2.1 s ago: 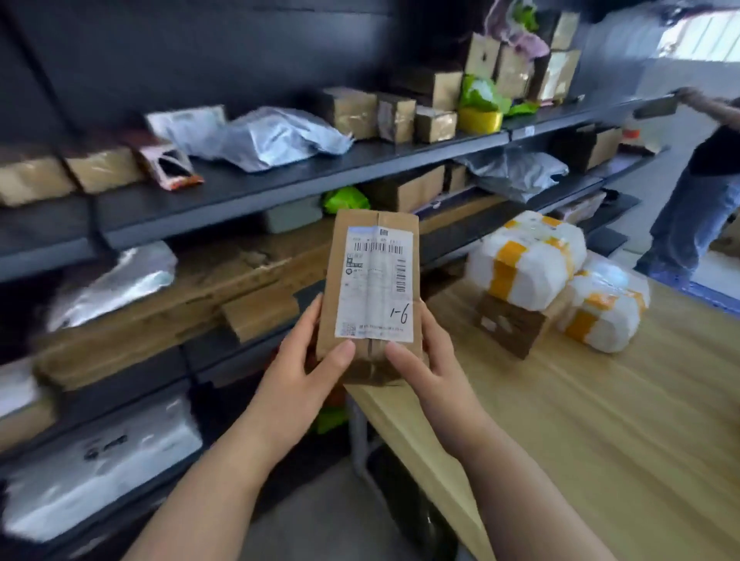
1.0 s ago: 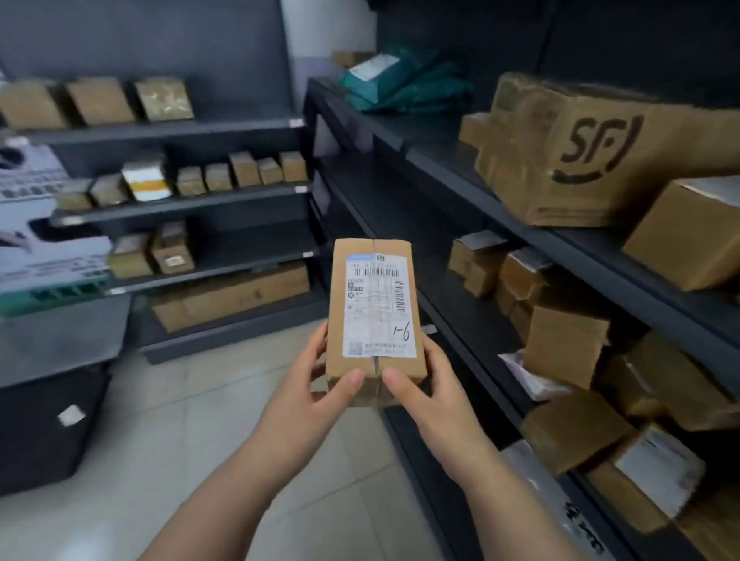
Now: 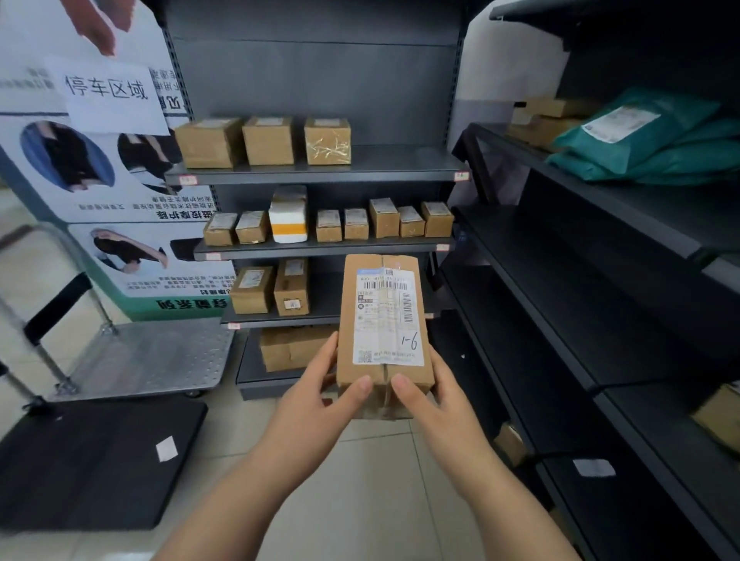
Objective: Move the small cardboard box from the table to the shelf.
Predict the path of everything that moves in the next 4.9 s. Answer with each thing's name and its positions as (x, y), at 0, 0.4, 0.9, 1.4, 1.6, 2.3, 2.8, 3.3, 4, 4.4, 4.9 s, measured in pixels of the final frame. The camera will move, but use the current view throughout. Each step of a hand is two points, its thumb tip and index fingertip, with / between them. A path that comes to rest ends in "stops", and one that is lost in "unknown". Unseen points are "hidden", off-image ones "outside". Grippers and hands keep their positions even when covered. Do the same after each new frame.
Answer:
narrow small cardboard box marked 1-6: (383, 331) (392, 220) (386, 184) (365, 143) (370, 142) (384, 127) (381, 127) (376, 123) (367, 123) (367, 123) hidden
left hand: (374, 377)/(346, 319) (388, 242)/(367, 213) (383, 203)/(372, 176) (357, 155)/(350, 135) (362, 147)/(356, 134) (381, 124)/(370, 105) (382, 134)/(378, 126) (378, 123)/(375, 107) (364, 155)/(370, 141) (411, 183)/(428, 169) (566, 365)/(643, 348)
right hand: (391, 378)/(403, 333) (398, 243)/(403, 217) (390, 201)/(395, 179) (363, 152)/(371, 142) (369, 147)/(375, 140) (393, 126)/(405, 111) (388, 126)/(384, 116) (383, 120)/(382, 108) (364, 152)/(377, 145) (423, 183)/(446, 170) (582, 407)/(686, 427)

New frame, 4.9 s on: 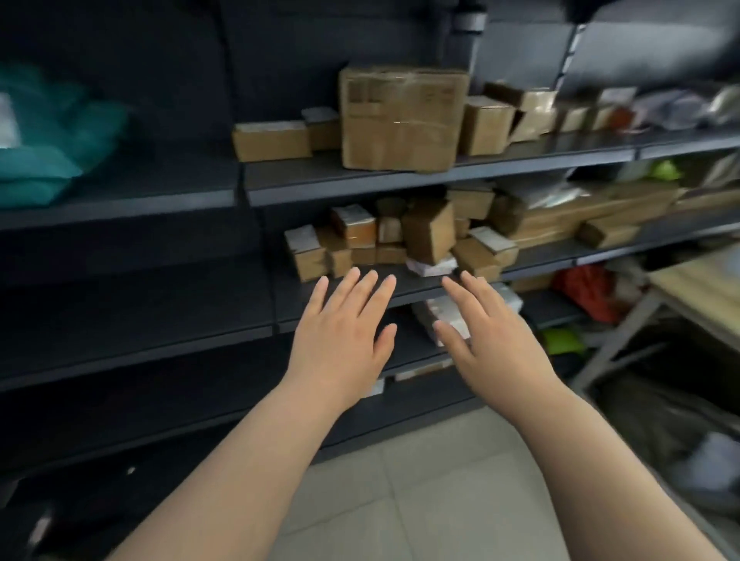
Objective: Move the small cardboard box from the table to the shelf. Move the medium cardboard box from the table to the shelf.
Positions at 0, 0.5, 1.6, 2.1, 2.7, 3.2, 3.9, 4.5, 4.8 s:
left hand: (398, 317)/(393, 262) outside outside outside outside outside outside outside outside
right hand: (435, 319)/(446, 270) outside outside outside outside outside outside outside outside

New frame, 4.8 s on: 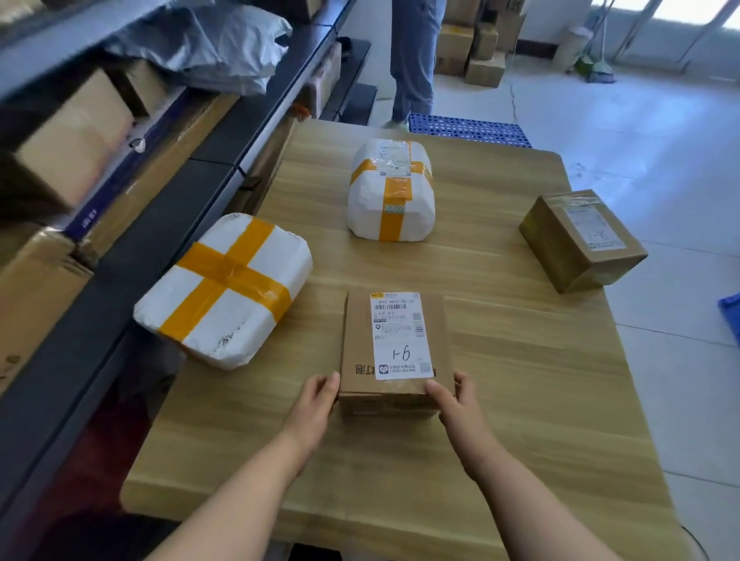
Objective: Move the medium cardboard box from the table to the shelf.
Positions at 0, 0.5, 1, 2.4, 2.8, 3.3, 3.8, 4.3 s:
medium cardboard box marked 1-6: (394, 350) (367, 347) outside hidden hidden hidden hidden hidden
left hand: (338, 369)/(342, 379) (300, 384)/(314, 365) outside unknown
right hand: (420, 380)/(440, 368) (407, 370)/(415, 337) outside/(220, 520) unknown

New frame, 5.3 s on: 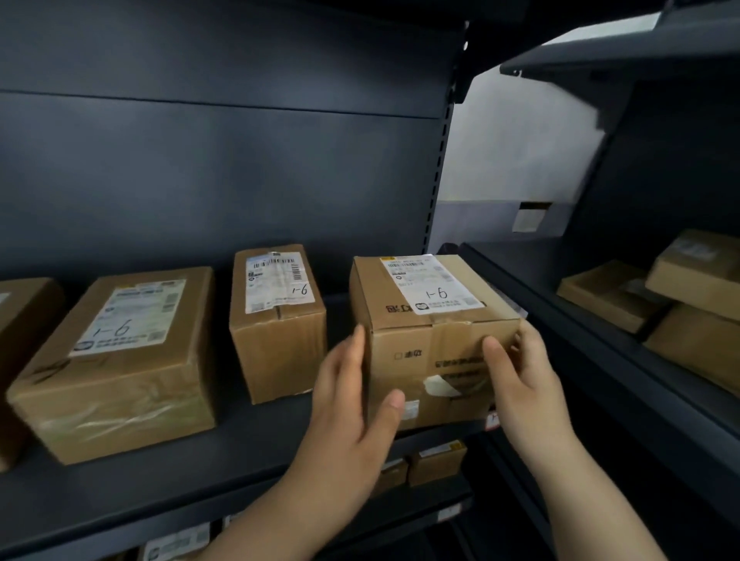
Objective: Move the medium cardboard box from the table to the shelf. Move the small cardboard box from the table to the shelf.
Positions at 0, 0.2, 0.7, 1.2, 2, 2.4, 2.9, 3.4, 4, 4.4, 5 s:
medium cardboard box marked 1-6: (430, 335) (445, 328) (429, 299) (426, 296) (414, 365) hidden hidden hidden hidden hidden hidden
left hand: (406, 383)/(359, 314) (425, 355)/(414, 281) (425, 330)/(402, 290) (429, 313)/(412, 270) outside unknown
right hand: (487, 336)/(493, 303) (491, 317)/(501, 269) (455, 303)/(447, 275) (460, 301)/(459, 269) outside unknown

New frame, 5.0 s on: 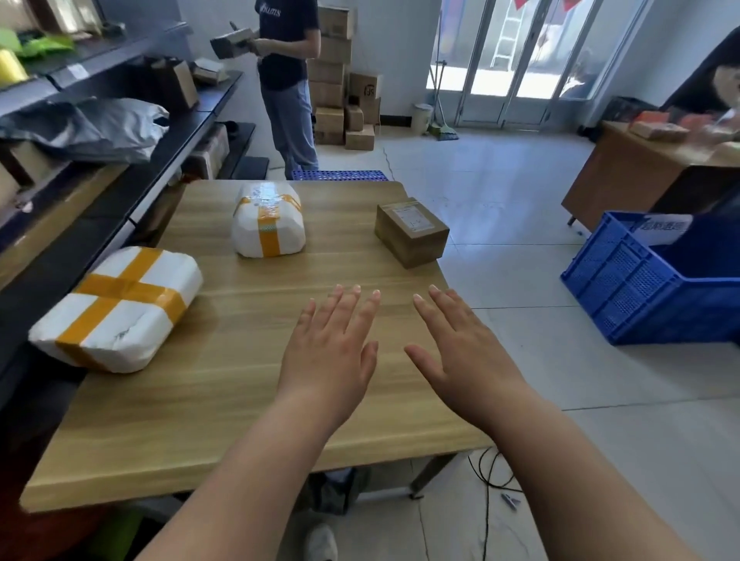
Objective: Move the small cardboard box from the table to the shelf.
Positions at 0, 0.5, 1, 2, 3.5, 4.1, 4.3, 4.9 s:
small cardboard box marked 1-8: (412, 231) (412, 231) (412, 231) (396, 277) hidden hidden hidden hidden
left hand: (377, 330)/(373, 274) (371, 255)/(372, 217) (403, 235)/(393, 220) (369, 266)/(369, 286) unknown
right hand: (405, 336)/(415, 281) (398, 265)/(410, 233) (429, 223)/(436, 208) (423, 263)/(427, 269) unknown

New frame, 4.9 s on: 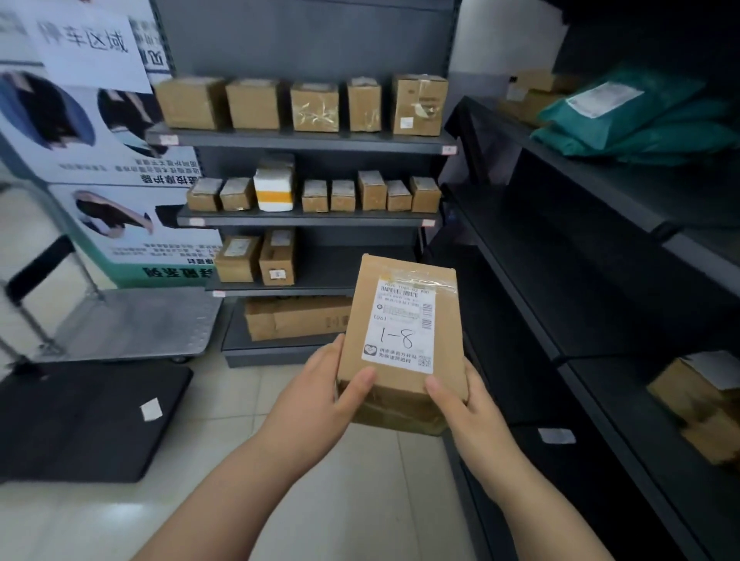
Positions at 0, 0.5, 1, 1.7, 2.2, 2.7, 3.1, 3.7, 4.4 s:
small cardboard box marked 1-8: (404, 341) (352, 274) (343, 243) (316, 255) (321, 265) (319, 254) stops
left hand: (371, 365)/(362, 323) (331, 286)/(330, 270) (329, 256)/(326, 249) (307, 268)/(304, 264) (312, 284)/(306, 270) (314, 281)/(313, 274) (317, 274)/(313, 262) (318, 265)/(316, 252) (348, 219)/(355, 196)
right hand: (424, 376)/(439, 340) (370, 297)/(376, 280) (357, 261)/(358, 253) (326, 276)/(329, 269) (330, 283)/(333, 276) (327, 276)/(333, 264) (325, 274)/(329, 261) (325, 266)/(328, 254) (363, 221)/(374, 202)

